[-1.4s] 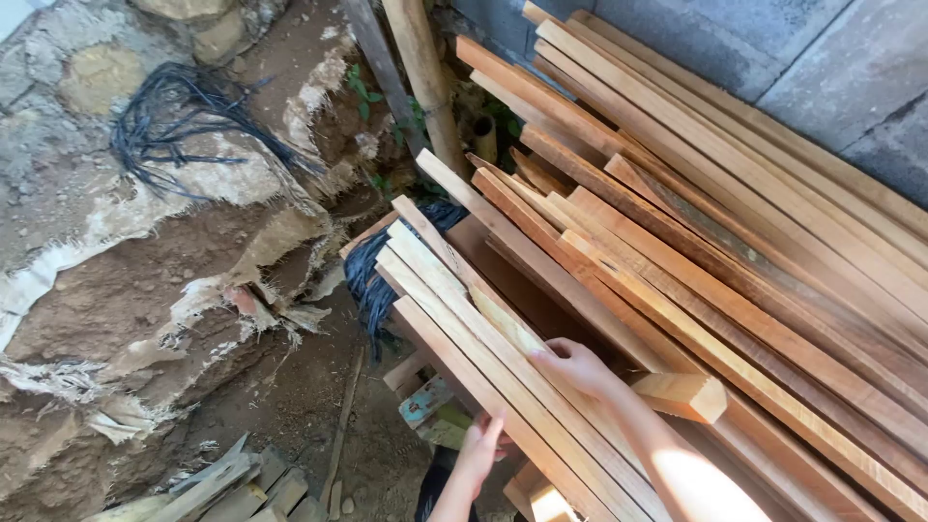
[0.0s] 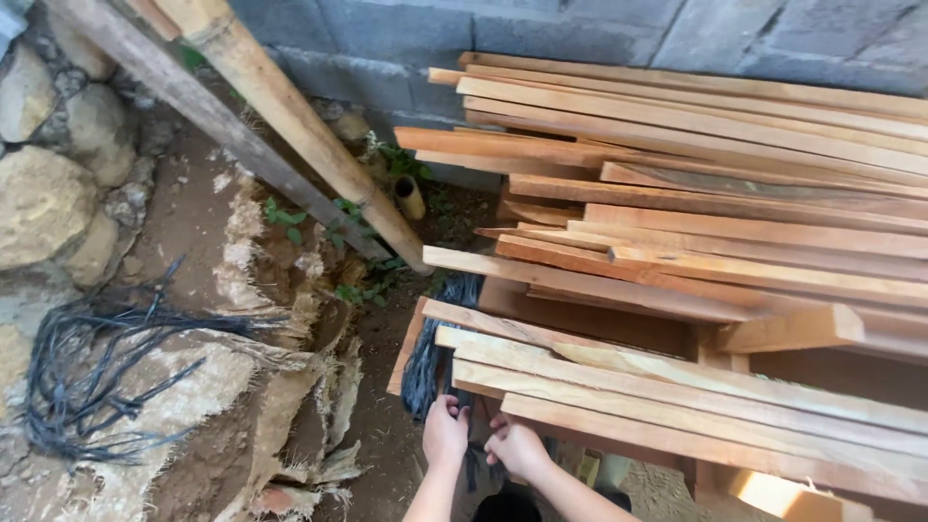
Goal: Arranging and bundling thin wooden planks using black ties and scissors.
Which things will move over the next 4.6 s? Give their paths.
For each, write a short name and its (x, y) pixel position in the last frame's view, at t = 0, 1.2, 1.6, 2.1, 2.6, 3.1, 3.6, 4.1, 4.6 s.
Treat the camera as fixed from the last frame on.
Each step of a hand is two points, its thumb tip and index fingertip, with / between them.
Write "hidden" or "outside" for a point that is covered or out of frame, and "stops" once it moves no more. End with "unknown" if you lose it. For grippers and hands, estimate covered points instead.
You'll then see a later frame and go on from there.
bundle of pale wooden planks: (674, 409) (674, 409) (617, 415) (618, 413) (696, 460) (745, 452) stops
black plastic tie: (476, 421) (704, 442) (699, 419) (694, 425) (714, 479) (698, 382) (711, 391) (682, 376) (677, 397)
left hand: (464, 412)/(457, 406) (566, 476)/(558, 473) (575, 458)/(596, 441) (599, 457)/(612, 447) (650, 501)/(641, 479) (728, 497)/(722, 493) (751, 509)/(752, 505) (697, 403)/(686, 397) (700, 415)/(689, 405)
right hand: (494, 444)/(491, 432) (655, 365)/(638, 357) (623, 356)/(624, 373) (634, 364)/(632, 373) (736, 424)/(710, 405) (710, 410)/(689, 412) (700, 400)/(699, 415) (690, 396)/(666, 398) (694, 393)/(682, 391)

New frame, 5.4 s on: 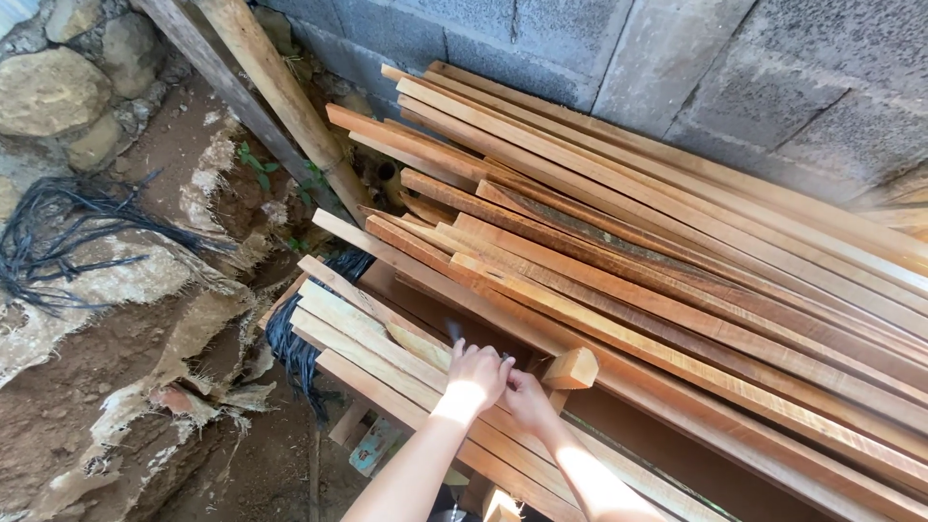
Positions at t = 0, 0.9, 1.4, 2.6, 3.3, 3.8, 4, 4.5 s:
black plastic tie: (500, 362) (480, 404) (474, 405) (505, 379) (477, 408) stops
left hand: (508, 360)/(494, 371) (491, 394)/(484, 389) (486, 386)/(484, 391) (495, 392)/(494, 409) (437, 418)/(432, 441) (447, 417)/(465, 417) (434, 409)/(468, 410) (447, 419)/(457, 423)

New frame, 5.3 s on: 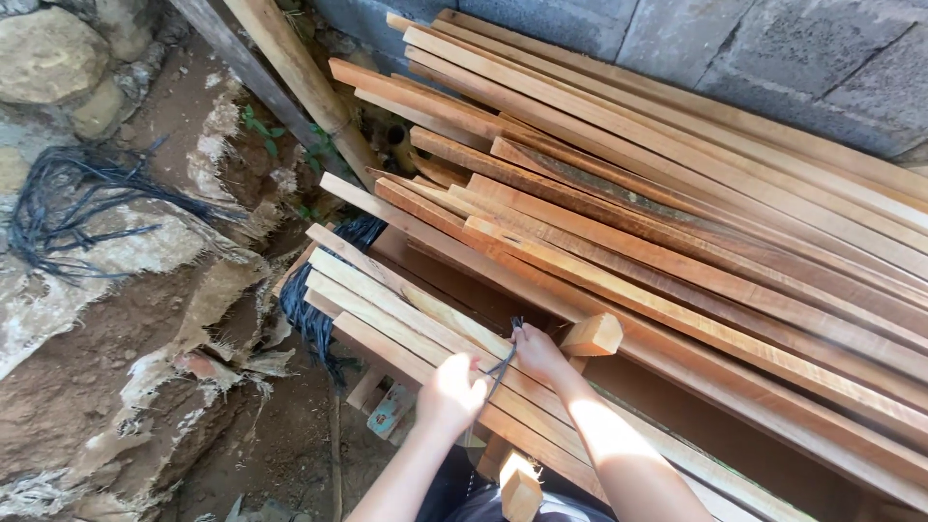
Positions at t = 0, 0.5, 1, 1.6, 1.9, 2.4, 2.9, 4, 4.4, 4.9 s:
black plastic tie: (497, 373) (507, 356) stops
left hand: (483, 381)/(477, 364) (504, 360)/(497, 371) (493, 387)/(487, 412) (492, 389)/(489, 412) (492, 391)/(489, 416) (496, 352)/(504, 371) (494, 387)/(493, 406) (486, 395)/(477, 423) stops
right hand: (519, 330)/(515, 345) (532, 320)/(519, 329) (522, 325)/(518, 338) (518, 342)/(519, 352) (524, 326)/(510, 342) (524, 327)/(513, 338) (524, 329)/(514, 336) (522, 354)/(518, 354) (517, 351)/(521, 348) (523, 334)/(508, 346)

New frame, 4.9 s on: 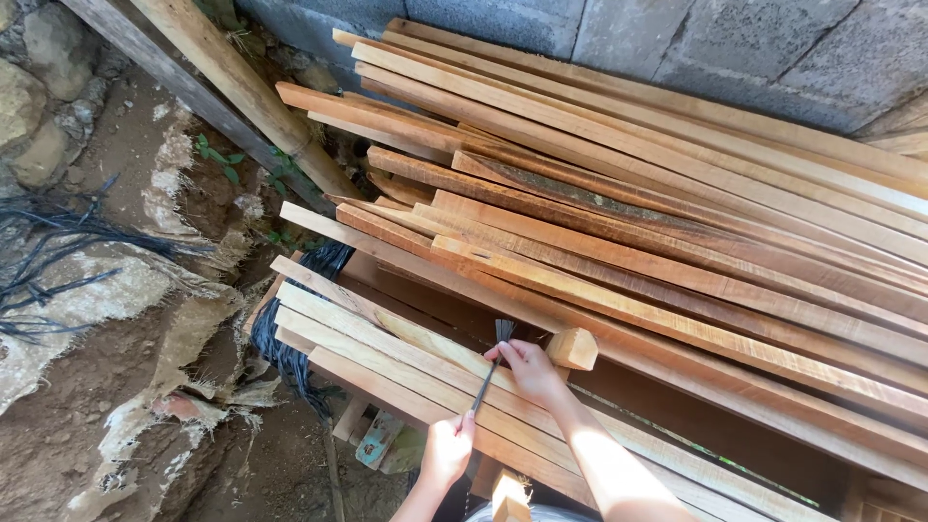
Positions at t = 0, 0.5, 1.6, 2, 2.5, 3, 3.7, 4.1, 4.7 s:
black plastic tie: (487, 377) (486, 378) (489, 369) (495, 358) (496, 356) (498, 354) (495, 358) (499, 357) (495, 365)
left hand: (469, 417)/(467, 443) (469, 412)/(466, 440) (500, 320)/(500, 326) (479, 346)/(482, 351) (491, 351)/(486, 349) (489, 346)/(488, 347) (491, 353)/(490, 349) (492, 353)/(491, 352) (473, 339)/(467, 337)
right hand: (502, 347)/(489, 361) (499, 332)/(490, 350) (489, 343)/(483, 351) (489, 341)/(486, 347) (494, 340)/(489, 341) (495, 352)/(495, 338) (501, 358)/(500, 363) (500, 366)/(496, 362) (508, 386)/(498, 375)

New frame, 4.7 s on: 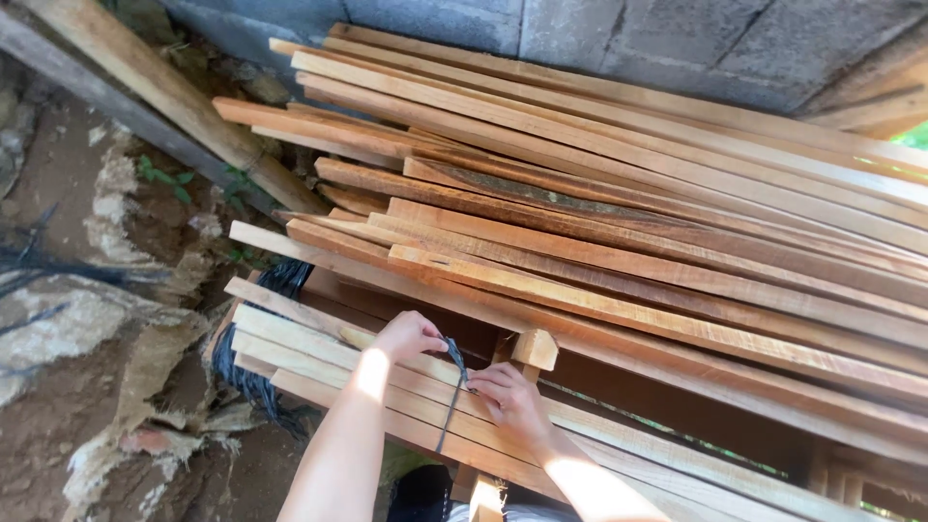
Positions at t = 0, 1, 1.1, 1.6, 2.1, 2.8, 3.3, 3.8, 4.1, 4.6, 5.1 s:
bundle of pale wooden planks: (529, 442) (529, 442) (529, 442) (529, 442) (479, 410) (488, 414) (467, 396) stops
black plastic tie: hidden hidden hidden hidden hidden hidden hidden (289, 389) (287, 389) (285, 391) (384, 401)
left hand: (443, 348)/(437, 347) (474, 362)/(470, 360) (477, 360)/(474, 359) (462, 369)/(447, 345) (399, 400)/(417, 396) (406, 405)/(432, 410) (345, 441)/(351, 437) (268, 388)/(275, 378) (266, 386)/(271, 369) (275, 394)/(282, 374) (310, 425)/(297, 420)
right hand: (480, 394)/(468, 384) (472, 334)/(463, 343) (474, 332)/(463, 340) (468, 329)/(462, 333) (428, 370)/(464, 379) (427, 374)/(450, 356) (319, 434)/(319, 413) (307, 382)/(316, 390) (310, 375)/(340, 371) (297, 393)/(309, 392) (438, 398)/(426, 393)

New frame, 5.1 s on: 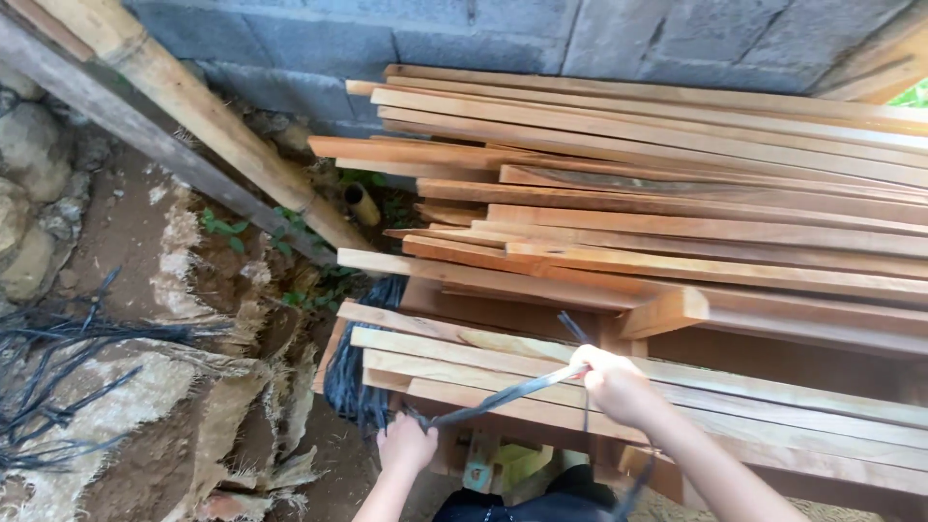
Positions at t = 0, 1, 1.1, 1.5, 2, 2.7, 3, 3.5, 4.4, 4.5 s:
bundle of pale wooden planks: (638, 406) (680, 427) (677, 428) (678, 424) (678, 424) (786, 453) (848, 463) (911, 479) outside outside
black plastic tie: (515, 391) (731, 380) (736, 388) (779, 406) (917, 405) (900, 475) outside outside (925, 476) outside
left hand: (430, 430)/(413, 429) (669, 416)/(647, 368) (664, 415)/(641, 369) (782, 382)/(722, 379) (922, 473)/(918, 466) outside/(860, 428) (927, 452)/(846, 424) outside/(858, 436) (878, 519)/(909, 431) outside/(905, 429)
right hand: (591, 372)/(575, 371) (764, 410)/(765, 393) (773, 412)/(770, 403) (826, 460)/(819, 446) (872, 445)/(869, 422) (924, 516)/outside outside/(898, 501) outside/(874, 495) outside/(915, 502) outside

